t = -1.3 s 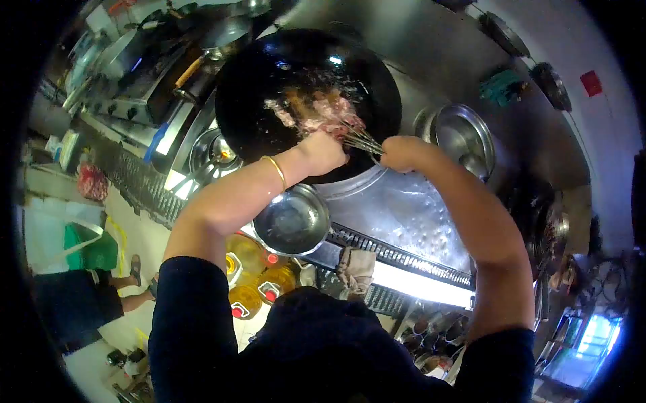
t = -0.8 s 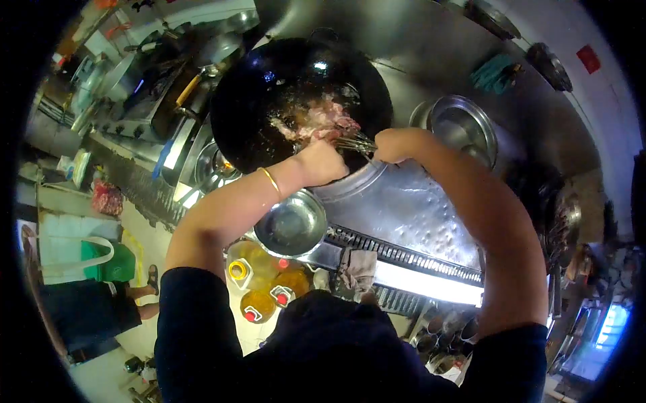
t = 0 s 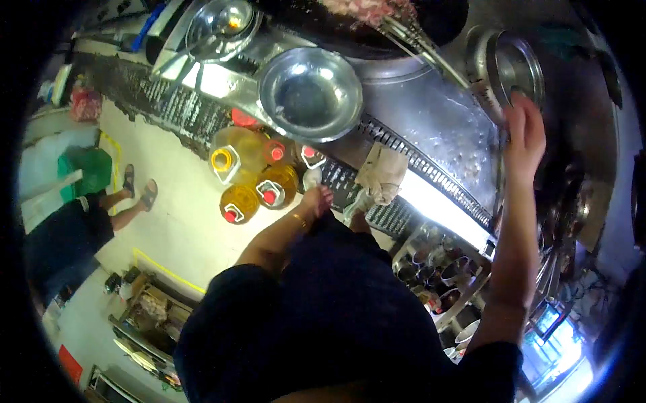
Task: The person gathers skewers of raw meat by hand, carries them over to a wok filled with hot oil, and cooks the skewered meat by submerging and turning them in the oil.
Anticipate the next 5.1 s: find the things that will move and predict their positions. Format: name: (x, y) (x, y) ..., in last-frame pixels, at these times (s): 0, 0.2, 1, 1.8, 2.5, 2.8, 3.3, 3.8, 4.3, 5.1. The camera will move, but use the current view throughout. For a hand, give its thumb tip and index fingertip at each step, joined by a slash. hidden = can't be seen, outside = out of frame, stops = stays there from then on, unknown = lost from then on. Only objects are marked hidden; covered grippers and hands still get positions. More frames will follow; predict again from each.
bunch of meat skewers: (384, 17) (384, 17) (384, 17) (384, 17) (384, 17) (384, 17) (373, 2) (374, 2) outside outside
beige cloth rag: (383, 172) (383, 172) (383, 172) (439, 232) (365, 217) (346, 188) (366, 124) (363, 109) (279, 33) (367, 75)
left hand: (318, 184)/(327, 189) (331, 176)/(344, 180) (393, 215)/(387, 213) (455, 235)/(455, 224) (366, 210)/(384, 202) (324, 180)/(355, 171) (342, 105)/(368, 98) (341, 84)/(368, 80) outside/(271, 5) (361, 43)/(370, 52)
right hand: (514, 105)/(517, 94) (492, 215)/(489, 208) (460, 278)/(460, 274) (473, 242)/(473, 237) (420, 248)/(431, 225) (525, 149)/(537, 130) (423, 63)/(443, 52) (437, 65)/(441, 70) (435, 67)/(437, 74) (413, 64)/(412, 65)

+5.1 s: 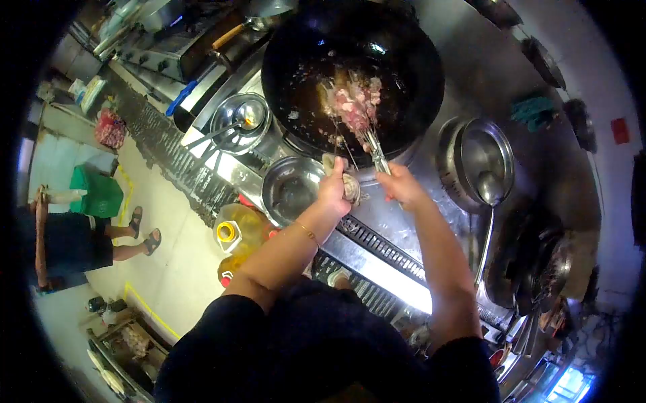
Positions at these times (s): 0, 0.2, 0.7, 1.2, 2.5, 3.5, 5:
bunch of meat skewers: (358, 116) (357, 116) (369, 125) (363, 126) (360, 134) (359, 127) (357, 129)
beige cloth rag: (344, 181) (333, 195) (350, 179) (360, 218) (350, 217) (372, 206) (349, 225)
left hand: (339, 158)/(346, 164) (317, 169)/(331, 174) (353, 161)/(358, 166) (367, 194)/(375, 200) (350, 214)/(358, 212) (385, 182)/(387, 188) (343, 206)/(358, 212)
right hand: (376, 175)/(376, 175) (374, 178)/(368, 179) (374, 179)/(366, 180) (418, 127)/(420, 125) (401, 178)/(403, 178) (408, 210)/(418, 192) (388, 229)/(406, 216)

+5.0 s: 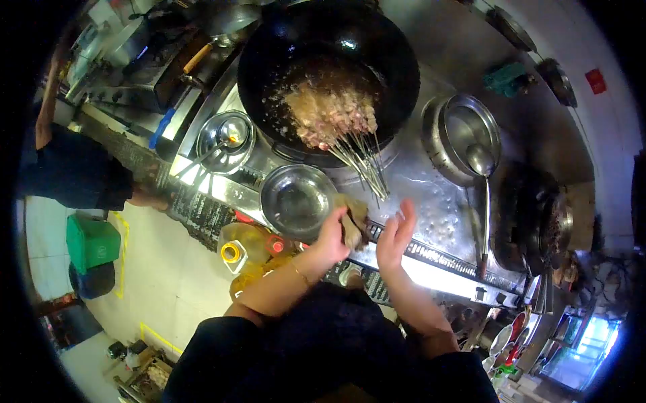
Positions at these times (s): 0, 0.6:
beige cloth rag: (352, 222) (352, 244)
left hand: (343, 205)/(359, 208) (329, 278)/(332, 275)
right hand: (391, 218)/(406, 202) (348, 264)/(348, 242)

